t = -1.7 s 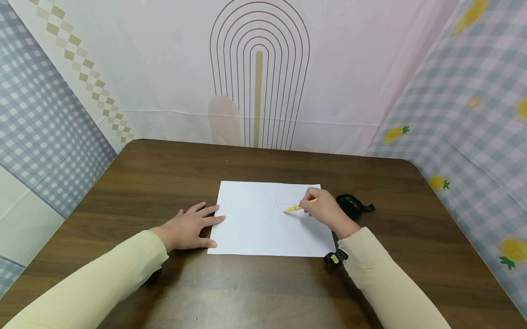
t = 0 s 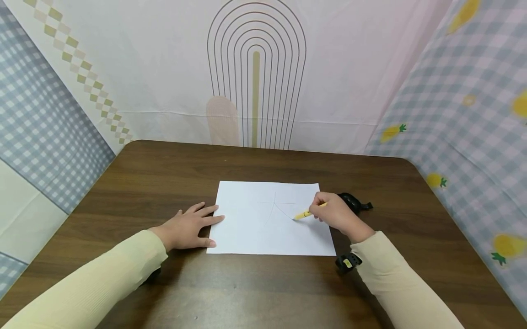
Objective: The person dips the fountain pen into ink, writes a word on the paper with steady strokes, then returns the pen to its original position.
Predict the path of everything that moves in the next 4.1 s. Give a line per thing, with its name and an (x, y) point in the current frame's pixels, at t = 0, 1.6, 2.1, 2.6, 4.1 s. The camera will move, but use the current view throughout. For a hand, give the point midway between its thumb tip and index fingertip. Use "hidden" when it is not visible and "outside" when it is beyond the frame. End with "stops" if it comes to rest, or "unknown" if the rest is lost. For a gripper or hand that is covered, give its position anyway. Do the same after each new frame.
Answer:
yellow fountain pen: (310, 212) (316, 209) (320, 205) (323, 201) (332, 197)
right hand: (313, 210) (318, 208) (323, 203) (325, 200) (335, 197)

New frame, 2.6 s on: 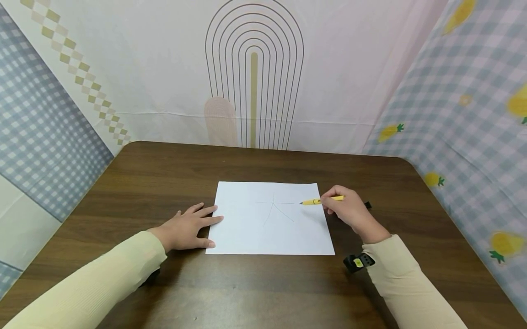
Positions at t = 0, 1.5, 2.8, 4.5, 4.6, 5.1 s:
yellow fountain pen: (322, 201) (330, 196) (342, 196) (365, 197) (366, 197) (370, 199)
right hand: (324, 199) (334, 197) (347, 198) (369, 199) (369, 199) (373, 201)

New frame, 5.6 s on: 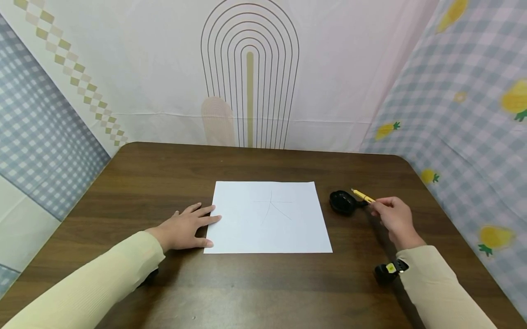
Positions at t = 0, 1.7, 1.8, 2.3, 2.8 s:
right hand: (373, 202) (373, 212) (373, 212) stops

